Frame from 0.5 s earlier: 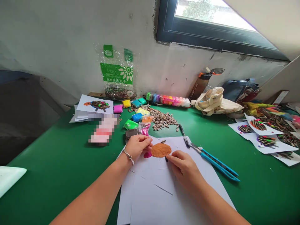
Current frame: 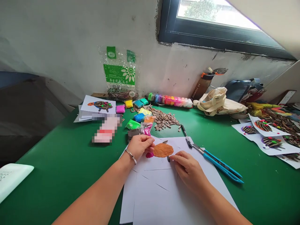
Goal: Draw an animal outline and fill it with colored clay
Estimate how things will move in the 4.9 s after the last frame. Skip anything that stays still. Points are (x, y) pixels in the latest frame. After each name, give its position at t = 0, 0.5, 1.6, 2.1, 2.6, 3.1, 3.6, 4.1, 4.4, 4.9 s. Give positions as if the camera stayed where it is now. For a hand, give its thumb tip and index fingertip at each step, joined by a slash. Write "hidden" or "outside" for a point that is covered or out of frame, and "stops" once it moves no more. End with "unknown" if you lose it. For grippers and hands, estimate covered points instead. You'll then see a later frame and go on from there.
left hand: (159, 138)/(154, 141) (161, 139)/(155, 145) (162, 138)/(160, 150) (165, 142)/(164, 152) (163, 139)/(164, 153) (157, 134)/(157, 141) (154, 132)/(153, 137) (153, 133)/(152, 138) stops
right hand: (177, 161)/(169, 160) (178, 159)/(170, 155) (156, 143)/(155, 144) (158, 144)/(155, 143) (161, 146)/(154, 147) (165, 141)/(163, 143) (165, 140)/(163, 142) (165, 142)/(163, 145) (165, 142)/(162, 142) (168, 150)/(164, 153)

